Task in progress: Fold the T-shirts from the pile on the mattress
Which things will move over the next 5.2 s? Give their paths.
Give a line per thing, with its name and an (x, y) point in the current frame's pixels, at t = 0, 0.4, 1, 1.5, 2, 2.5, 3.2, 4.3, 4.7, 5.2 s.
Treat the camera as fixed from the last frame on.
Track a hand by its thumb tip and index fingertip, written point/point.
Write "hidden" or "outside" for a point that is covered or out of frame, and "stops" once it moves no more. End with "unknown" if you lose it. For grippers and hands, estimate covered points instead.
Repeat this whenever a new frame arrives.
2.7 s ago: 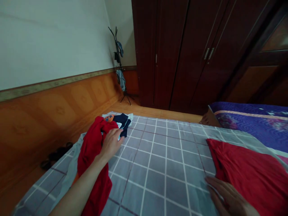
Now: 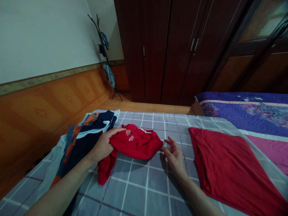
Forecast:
red T-shirt with printed graphic: (133, 144) (143, 158) (143, 154) (138, 145) (131, 135) (157, 142) (132, 104) (136, 168) (144, 157) (145, 148)
left hand: (122, 140)/(126, 130) (126, 115)/(126, 105) outside/(140, 195) (108, 160)/(116, 152) (94, 134)/(100, 132) (93, 90)/(97, 90) (71, 102)/(84, 101) (109, 152)/(113, 144) (128, 121)/(124, 115) (131, 113)/(133, 109)
right hand: (163, 146)/(167, 137) (167, 146)/(166, 140) (164, 149)/(162, 144) (166, 148)/(163, 146) (174, 143)/(175, 146) (242, 96)/(242, 96) (231, 138)/(224, 128) (177, 183)/(175, 177) (168, 127)/(169, 127) (164, 116)/(165, 110)

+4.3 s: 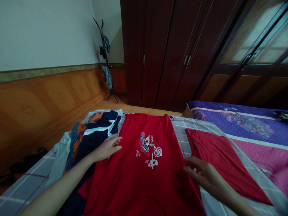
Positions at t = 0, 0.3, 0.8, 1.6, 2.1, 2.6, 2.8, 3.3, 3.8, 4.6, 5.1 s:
red T-shirt with printed graphic: (146, 161) (148, 154) (148, 146) (149, 149) (149, 150) (149, 148) (149, 148) (149, 151) stops
left hand: (121, 147)/(123, 141) (133, 121)/(128, 116) (136, 113)/(137, 110) (131, 112)/(130, 113) (128, 114)/(128, 115) (129, 108)/(128, 109) (129, 108)/(128, 110) (128, 114)/(129, 115) (125, 116)/(126, 117) (126, 113)/(126, 114) (125, 111)/(126, 113)
right hand: (184, 169)/(181, 165) (170, 127)/(170, 128) (165, 118)/(165, 113) (166, 117)/(165, 114) (171, 119)/(168, 116) (175, 117)/(173, 117) (174, 117)/(173, 118) (174, 117)/(173, 118) (174, 121)/(172, 122) (172, 117)/(174, 117) (173, 117)/(174, 120)

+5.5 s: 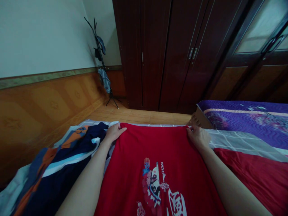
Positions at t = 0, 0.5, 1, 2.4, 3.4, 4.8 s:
red T-shirt with printed graphic: (157, 185) (156, 183) (157, 188) (153, 212) outside outside
left hand: (124, 127)/(121, 128) (115, 157)/(113, 144) (101, 171)/(100, 176) (100, 185)/(100, 181) unknown
right hand: (187, 127)/(190, 131) (187, 127)/(189, 130) (192, 139)/(196, 140) (191, 199)/(190, 175) outside unknown

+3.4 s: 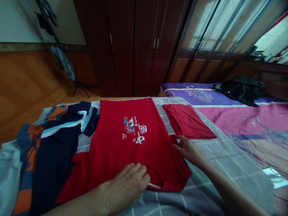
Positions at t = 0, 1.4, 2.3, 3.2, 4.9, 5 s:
red T-shirt with printed graphic: (130, 143) (130, 145) (131, 141) (132, 140) (131, 132) (131, 132)
left hand: (143, 192)/(146, 189) (188, 211)/(190, 195) (167, 166)/(167, 169) (167, 168)/(167, 167) (68, 177)/(69, 173) (67, 181)/(64, 176)
right hand: (175, 144)/(175, 143) (170, 146)/(167, 145) (170, 134)/(168, 135) (168, 133)/(168, 132) unknown

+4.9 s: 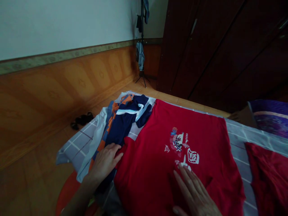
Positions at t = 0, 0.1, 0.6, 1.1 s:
left hand: (120, 152)/(121, 149) (119, 154)/(118, 148) (113, 150)/(108, 155) (150, 157)/(152, 155)

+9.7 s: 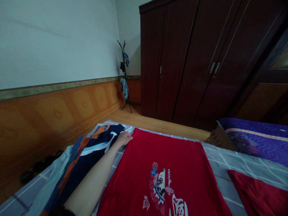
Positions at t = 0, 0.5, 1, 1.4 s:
red T-shirt with printed graphic: (162, 189) (162, 195) (162, 196) (163, 199)
left hand: (132, 137)/(130, 139) (132, 139)/(133, 136) (119, 162)/(118, 163) (115, 178)/(113, 173)

